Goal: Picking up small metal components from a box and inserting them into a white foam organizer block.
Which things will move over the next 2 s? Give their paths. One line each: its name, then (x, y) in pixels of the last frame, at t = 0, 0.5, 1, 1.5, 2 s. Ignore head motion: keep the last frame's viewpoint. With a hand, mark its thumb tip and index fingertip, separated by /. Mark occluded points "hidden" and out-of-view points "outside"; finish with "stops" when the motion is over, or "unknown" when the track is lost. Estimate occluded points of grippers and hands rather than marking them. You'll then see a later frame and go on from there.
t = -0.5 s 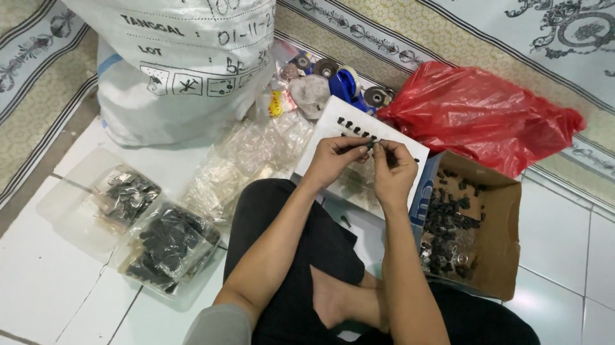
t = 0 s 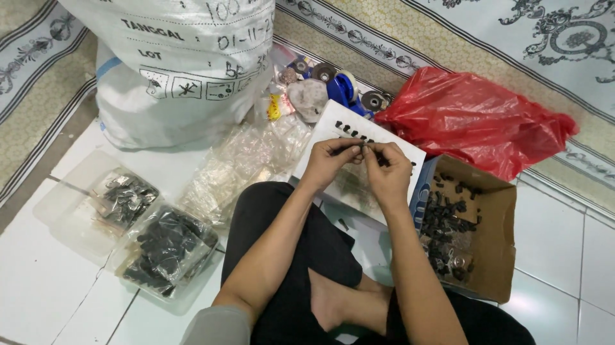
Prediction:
left hand: (360, 148)/(361, 139) (315, 140)/(319, 127) (325, 149)/(329, 136) (327, 149)/(329, 135) (361, 165)/(363, 152)
right hand: (366, 148)/(366, 147) (346, 132)/(347, 129) (337, 140)/(339, 138) (340, 139)/(345, 133) (452, 215)/(463, 206)

